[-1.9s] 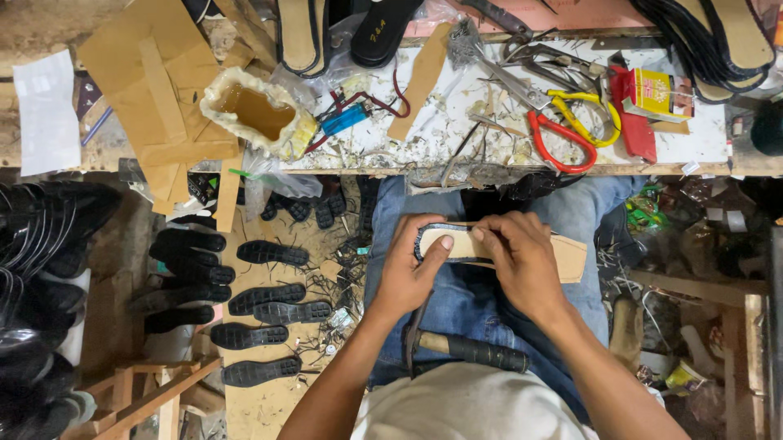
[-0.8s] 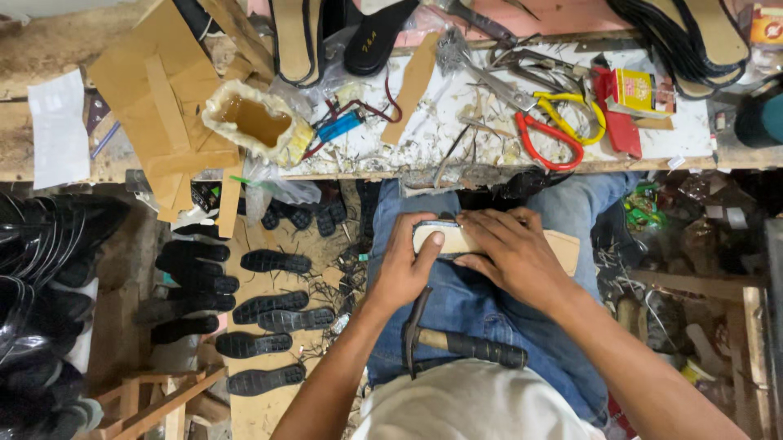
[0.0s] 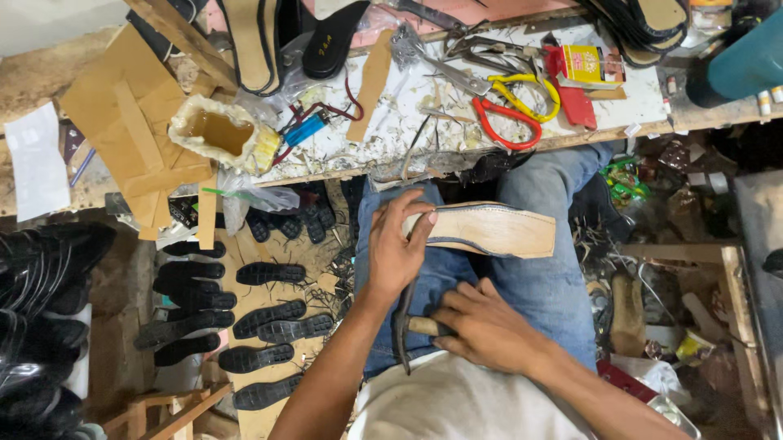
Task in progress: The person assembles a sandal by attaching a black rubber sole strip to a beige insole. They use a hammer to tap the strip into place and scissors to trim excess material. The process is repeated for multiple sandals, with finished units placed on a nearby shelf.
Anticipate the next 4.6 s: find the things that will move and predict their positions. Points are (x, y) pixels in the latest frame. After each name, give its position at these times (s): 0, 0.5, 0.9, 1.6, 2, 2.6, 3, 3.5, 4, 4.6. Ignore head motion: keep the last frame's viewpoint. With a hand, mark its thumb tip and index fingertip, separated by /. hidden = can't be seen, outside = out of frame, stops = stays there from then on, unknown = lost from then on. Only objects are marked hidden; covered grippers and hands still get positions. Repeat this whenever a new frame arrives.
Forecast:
wooden shoe last with beige insole and black edging: (480, 230) (475, 230) (478, 230) (482, 229) (480, 229) (463, 227) stops
hammer with black-wrapped handle: (443, 329) (477, 243) (472, 242) (461, 261) (461, 321) stops
left hand: (432, 215)/(417, 192) (433, 220)/(398, 188) (431, 218)/(399, 190) (415, 215)/(411, 188) (414, 228)/(434, 199) (513, 266)/(523, 205) (509, 262)/(513, 205) stops
right hand: (441, 349)/(436, 322) (487, 256)/(473, 235) (488, 255)/(478, 225) (469, 279)/(467, 250) (522, 234)/(525, 210) (519, 156)/(522, 135) (458, 114)/(452, 104) (466, 107)/(467, 99) (472, 95)/(465, 85) (465, 113)/(463, 107)

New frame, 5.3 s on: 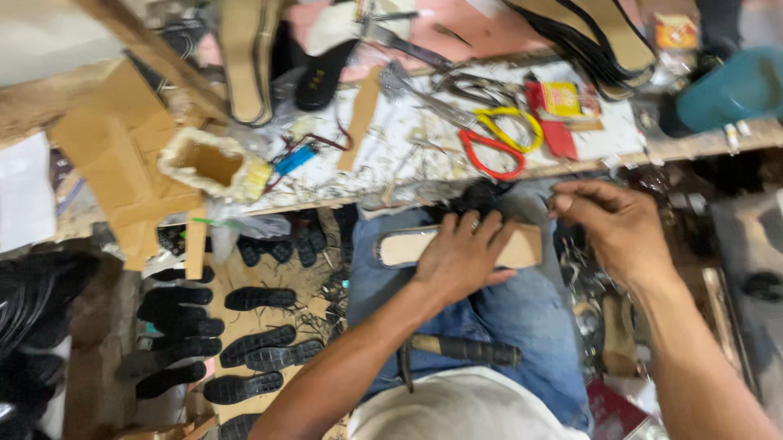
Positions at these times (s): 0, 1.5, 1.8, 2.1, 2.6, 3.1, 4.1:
wooden shoe last with beige insole and black edging: (459, 247) (464, 247) (460, 246) (462, 247) (459, 246) (355, 204) (351, 290)
hammer with black-wrapped handle: (453, 348) (452, 350) (487, 347) (561, 281) (554, 289) (428, 358) (432, 353)
left hand: (511, 275)/(510, 216) (513, 280)/(513, 222) (510, 279)/(509, 220) (513, 280)/(512, 223) (511, 278)/(510, 221) (293, 162)/(352, 137) (336, 242)/(348, 230)
right hand: (558, 205)/(553, 194) (448, 363)/(446, 334) (489, 369)/(478, 328) (567, 313)/(564, 287) (551, 311)/(552, 289) (443, 366)/(432, 334) (458, 107)/(453, 96)

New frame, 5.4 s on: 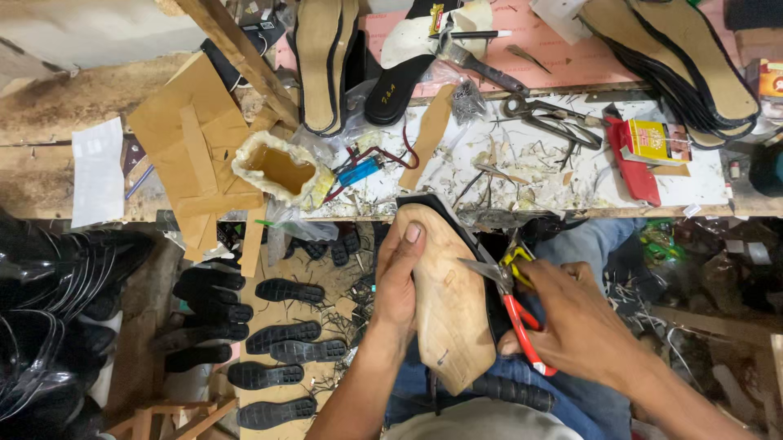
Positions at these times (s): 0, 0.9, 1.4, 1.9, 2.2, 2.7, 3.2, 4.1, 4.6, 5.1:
wooden shoe last with beige insole and black edging: (445, 293) (448, 297) (455, 303) (440, 295) (443, 302) (450, 331) (426, 213) (348, 218) (356, 226) (363, 208)
scissors with red and yellow handles: (508, 284) (507, 282) (510, 276) (524, 279) (529, 283) (529, 246) (551, 262) (512, 307) (506, 297) (495, 279)
left hand: (415, 230)/(431, 210) (428, 242)/(443, 228) (460, 267)/(465, 234) (470, 289)/(464, 260) (478, 301)/(474, 269) (490, 277)/(485, 241) (468, 279)/(455, 223) (416, 286)/(421, 254) (425, 295)/(425, 252) (430, 275)/(432, 247)
right hand: (505, 348)/(515, 264) (517, 320)/(515, 274) (514, 322)/(518, 273) (535, 337)/(535, 280) (545, 337)/(545, 281) (514, 294)/(513, 276) (515, 294)/(512, 280) (517, 347)/(511, 304) (517, 329)/(511, 297) (494, 330)/(491, 284)

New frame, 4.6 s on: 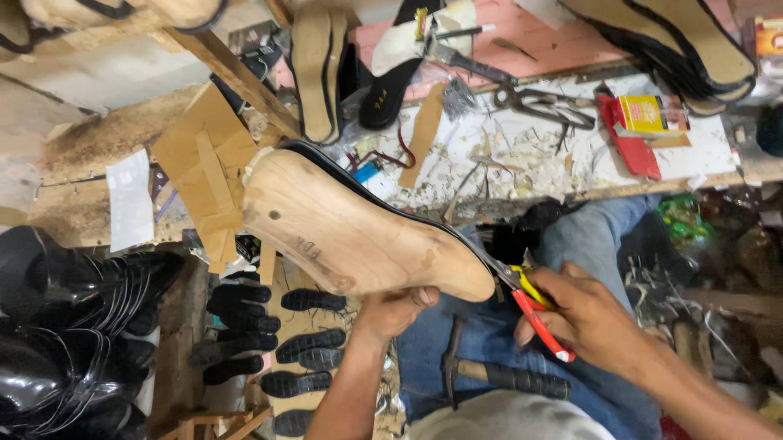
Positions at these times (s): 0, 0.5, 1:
wooden shoe last with beige insole and black edging: (361, 229) (365, 211) (387, 221)
scissors with red and yellow handles: (515, 286) (501, 268) (516, 285)
left hand: (432, 289)/(431, 248) (435, 269)/(436, 242) (441, 290)/(445, 258)
right hand: (527, 316)/(519, 284) (503, 318)/(497, 274) (527, 329)/(512, 266)

